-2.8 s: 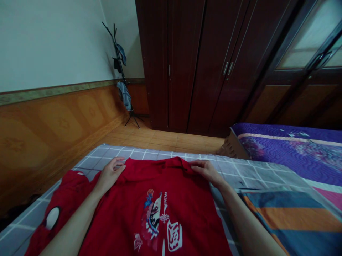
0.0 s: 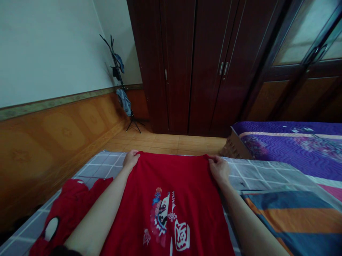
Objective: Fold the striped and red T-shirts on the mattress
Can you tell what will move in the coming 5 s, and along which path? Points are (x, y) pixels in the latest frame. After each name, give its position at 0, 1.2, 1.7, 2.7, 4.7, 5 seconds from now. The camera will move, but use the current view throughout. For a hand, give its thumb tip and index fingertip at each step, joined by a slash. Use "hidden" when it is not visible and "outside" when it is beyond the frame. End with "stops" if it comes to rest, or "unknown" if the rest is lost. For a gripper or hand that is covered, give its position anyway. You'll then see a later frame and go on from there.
red T-shirt with Chinese opera mask print: (167, 213) (166, 215) (167, 214) (165, 233) outside outside
left hand: (141, 152)/(140, 152) (139, 152)/(138, 150) (137, 155)/(136, 151) outside outside outside
right hand: (212, 158)/(209, 157) (212, 160)/(212, 156) (211, 160)/(211, 156) (206, 164)/(207, 159) outside outside

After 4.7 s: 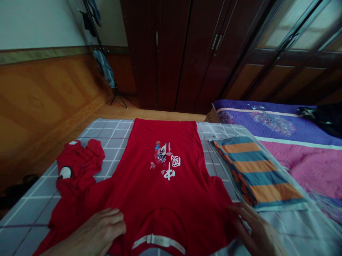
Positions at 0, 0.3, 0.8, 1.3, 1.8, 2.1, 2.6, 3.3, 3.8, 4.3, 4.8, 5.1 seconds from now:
left hand: (110, 235)/(125, 239) (164, 219)/(175, 221) (218, 211)/(218, 182) (215, 207)/(220, 189) (202, 166)/(203, 163) (201, 180)/(201, 169) (201, 183)/(199, 175) (195, 175)/(195, 174) (189, 185)/(200, 172) (187, 184)/(197, 167) (191, 213)/(192, 210) (193, 220)/(193, 219)
right hand: (233, 218)/(225, 210) (231, 205)/(234, 212) (229, 207)/(229, 218) (243, 212)/(241, 206) (200, 220)/(187, 196) (212, 237)/(201, 211) (221, 242)/(214, 229) (216, 248)/(207, 234) (215, 246)/(204, 231) (212, 247)/(202, 233) (209, 205)/(203, 190) (199, 194)/(193, 178)

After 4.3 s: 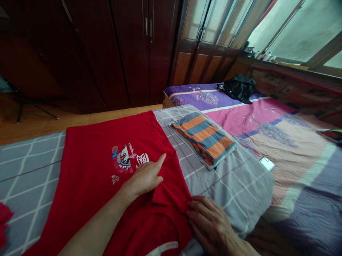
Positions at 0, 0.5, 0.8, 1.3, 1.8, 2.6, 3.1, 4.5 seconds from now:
red T-shirt with Chinese opera mask print: (123, 183) (124, 183) (124, 183) (125, 181) (132, 178) (135, 173) (130, 175) (136, 174)
left hand: (160, 176)/(165, 153) (171, 201)/(171, 198) (175, 208)/(174, 206) (176, 226)/(175, 219) outside outside outside (54, 224)/(58, 215)
right hand: (196, 219)/(185, 214) (184, 183)/(175, 173) (173, 179)/(164, 167) (169, 191)/(158, 173) (153, 207)/(137, 187) outside outside (89, 226)/(72, 223)

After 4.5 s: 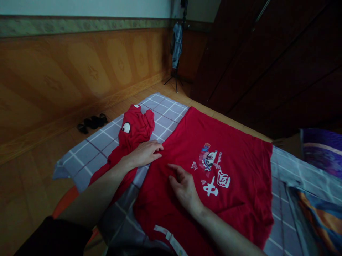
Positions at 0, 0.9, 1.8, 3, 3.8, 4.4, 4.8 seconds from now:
left hand: (161, 154)/(164, 152) (164, 152)/(163, 153) (164, 152)/(163, 152) (164, 151)/(163, 153) (165, 150)/(163, 152) (169, 157)/(175, 146) (181, 159)/(186, 144)
right hand: (171, 177)/(167, 165) (169, 183)/(160, 171) (153, 198)/(152, 196) (155, 198)/(155, 196) (155, 200)/(156, 196) (165, 215)/(166, 183) (231, 194)/(239, 178)

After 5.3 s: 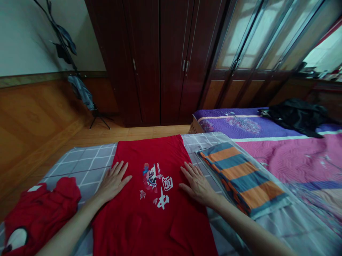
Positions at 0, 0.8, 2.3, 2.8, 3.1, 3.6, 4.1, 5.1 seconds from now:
red T-shirt with Chinese opera mask print: (152, 196) (152, 200) (160, 216) (158, 219) (154, 200) (155, 198) stops
left hand: (130, 176)/(127, 164) (130, 213)/(132, 214) outside outside (119, 170)/(123, 167) (122, 176)/(122, 169) (119, 182)/(124, 170) (147, 187)/(147, 171)
right hand: (180, 184)/(180, 168) (219, 252)/(201, 242) unknown

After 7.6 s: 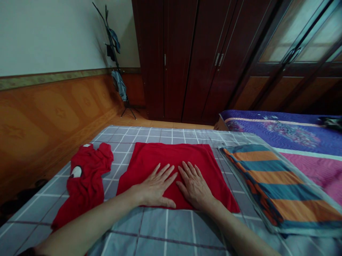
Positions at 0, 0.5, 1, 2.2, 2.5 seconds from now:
left hand: (176, 209)/(177, 174) (166, 198)/(168, 170) (159, 201)/(165, 172) (152, 181)/(152, 159) (147, 167)/(146, 152)
right hand: (179, 182)/(178, 167) (178, 182)/(178, 167) (198, 193)/(201, 175) (178, 165)/(183, 154) (179, 164)/(184, 153)

